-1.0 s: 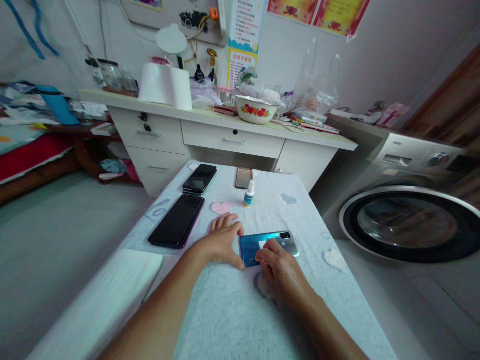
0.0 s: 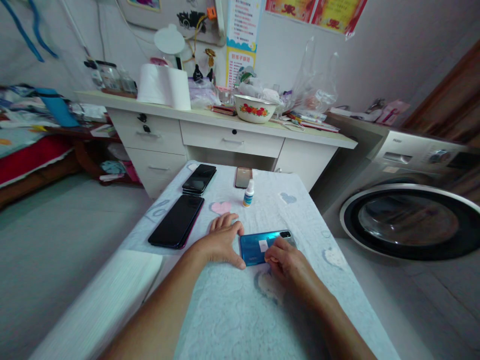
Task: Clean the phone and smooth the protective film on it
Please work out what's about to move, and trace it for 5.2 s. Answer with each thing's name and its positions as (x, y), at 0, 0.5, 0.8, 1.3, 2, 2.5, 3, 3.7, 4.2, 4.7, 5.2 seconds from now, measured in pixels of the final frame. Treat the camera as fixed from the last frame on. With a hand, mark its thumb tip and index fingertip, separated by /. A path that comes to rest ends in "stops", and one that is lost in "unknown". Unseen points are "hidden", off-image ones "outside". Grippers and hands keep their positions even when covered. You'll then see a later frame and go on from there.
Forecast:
small cleaning wipe: (268, 259) (268, 260) (283, 256) (291, 253) (273, 258) (268, 260) (287, 253) (296, 252) (291, 251) (274, 256) (284, 250)
right hand: (275, 262)/(268, 265) (276, 263)/(269, 266) (291, 260)/(284, 263) (299, 258)/(293, 261) (280, 263)/(274, 265) (277, 265)/(270, 266) (293, 259)/(289, 261) (301, 258)/(297, 258) (297, 258)/(292, 259) (278, 260)/(274, 262) (287, 256)/(284, 258)

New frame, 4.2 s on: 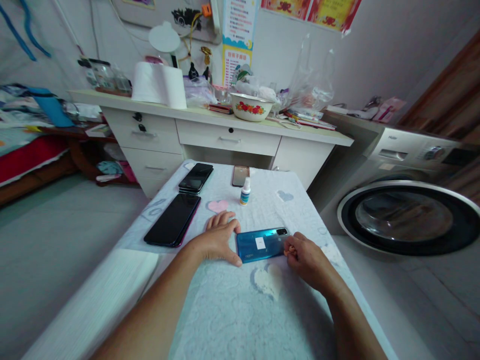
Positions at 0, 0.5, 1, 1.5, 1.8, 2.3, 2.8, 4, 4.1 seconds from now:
small cleaning wipe: (287, 248) (270, 252) (280, 247) (286, 245) (278, 246) (273, 249) (284, 244) (272, 247) (274, 246)
right hand: (293, 254)/(288, 255) (273, 257)/(270, 259) (282, 252)/(279, 254) (289, 248)/(287, 250) (281, 251)/(278, 252) (276, 251)/(273, 252) (286, 246)/(284, 247) (276, 249)/(272, 250) (278, 248)/(275, 249)

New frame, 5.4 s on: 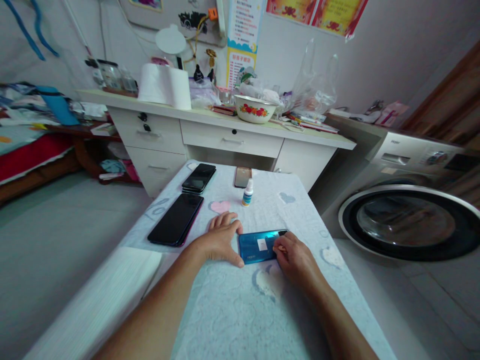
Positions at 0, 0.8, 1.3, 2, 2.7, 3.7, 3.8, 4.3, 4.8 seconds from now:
small cleaning wipe: (276, 247) (286, 243) (294, 242) (275, 246) (291, 241) (277, 243) (275, 243) (287, 239) (293, 238)
right hand: (279, 250)/(275, 250) (289, 245)/(286, 245) (296, 242)/(293, 243) (279, 249)/(274, 249) (293, 241)/(290, 242) (280, 245)/(276, 246) (278, 246)/(274, 247) (289, 240)/(287, 241) (294, 239)/(291, 240)

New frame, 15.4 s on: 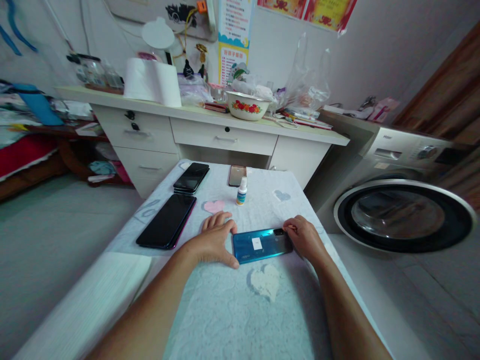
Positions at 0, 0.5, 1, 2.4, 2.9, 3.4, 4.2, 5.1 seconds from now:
small cleaning wipe: (285, 228) (289, 234) (285, 227) (293, 246) (293, 247) (292, 249) stops
right hand: (288, 228)/(283, 230) (291, 236)/(287, 238) (287, 228)/(284, 229) (295, 250)/(296, 252) (296, 252)/(295, 253) (296, 254)/(295, 256) (294, 257)/(292, 260) (292, 255)/(292, 256)

